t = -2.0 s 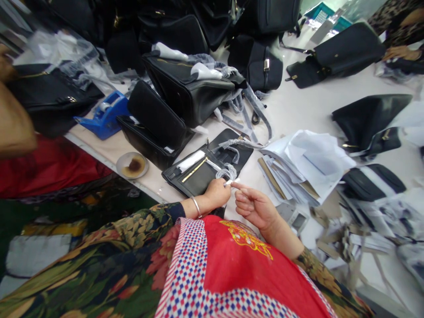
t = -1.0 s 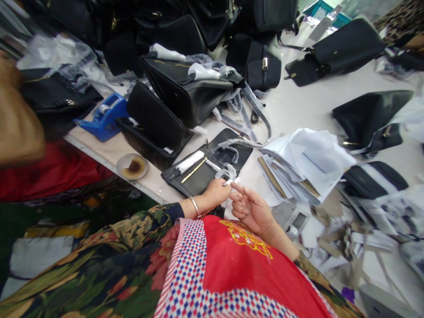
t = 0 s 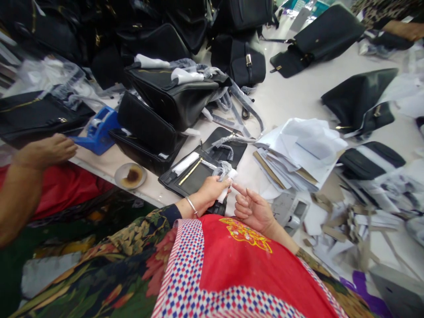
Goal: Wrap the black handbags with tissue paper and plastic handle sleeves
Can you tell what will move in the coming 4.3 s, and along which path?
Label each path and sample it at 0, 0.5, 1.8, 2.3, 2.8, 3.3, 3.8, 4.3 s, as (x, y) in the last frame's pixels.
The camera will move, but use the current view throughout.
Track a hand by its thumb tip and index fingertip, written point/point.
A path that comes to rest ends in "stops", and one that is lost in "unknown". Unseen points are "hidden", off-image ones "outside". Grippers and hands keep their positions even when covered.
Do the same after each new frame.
small white tissue paper strip: (227, 183) (229, 182) (229, 181) (236, 179) (227, 181) (231, 180) (230, 181) hidden
right hand: (245, 191)/(233, 186) (240, 196)/(231, 190) (230, 188)/(229, 195) (237, 184)/(233, 172) (226, 180)/(214, 173) (231, 184)/(230, 160) (231, 182)/(229, 158) (223, 178)/(212, 171)

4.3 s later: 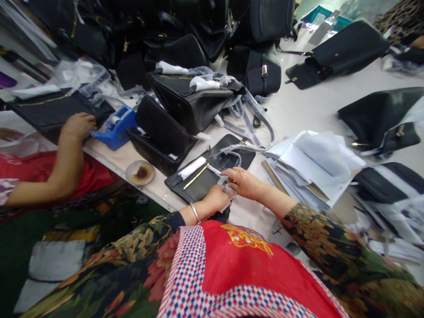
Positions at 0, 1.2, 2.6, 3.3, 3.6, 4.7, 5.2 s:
small white tissue paper strip: hidden (227, 201) (233, 188) (234, 187) (234, 186) (232, 191) (231, 193)
left hand: (237, 192)/(234, 196) (235, 193)/(234, 197) (230, 191)/(230, 193) (229, 191)/(229, 191) (230, 190)/(231, 192) (229, 196)/(229, 196) (229, 195)/(229, 195)
right hand: (230, 184)/(220, 177) (235, 196)/(232, 190) (233, 190)/(234, 195) (234, 194)/(238, 201) (240, 199)/(240, 199) (231, 189)/(233, 197) (233, 187)/(234, 197)

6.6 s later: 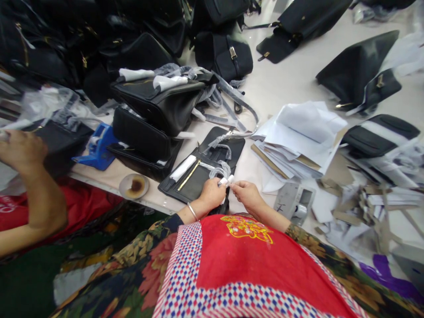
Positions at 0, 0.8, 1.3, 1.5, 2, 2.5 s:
left hand: (224, 185)/(225, 185) (227, 185)/(229, 191) (230, 187)/(230, 193) (227, 187)/(227, 191) stops

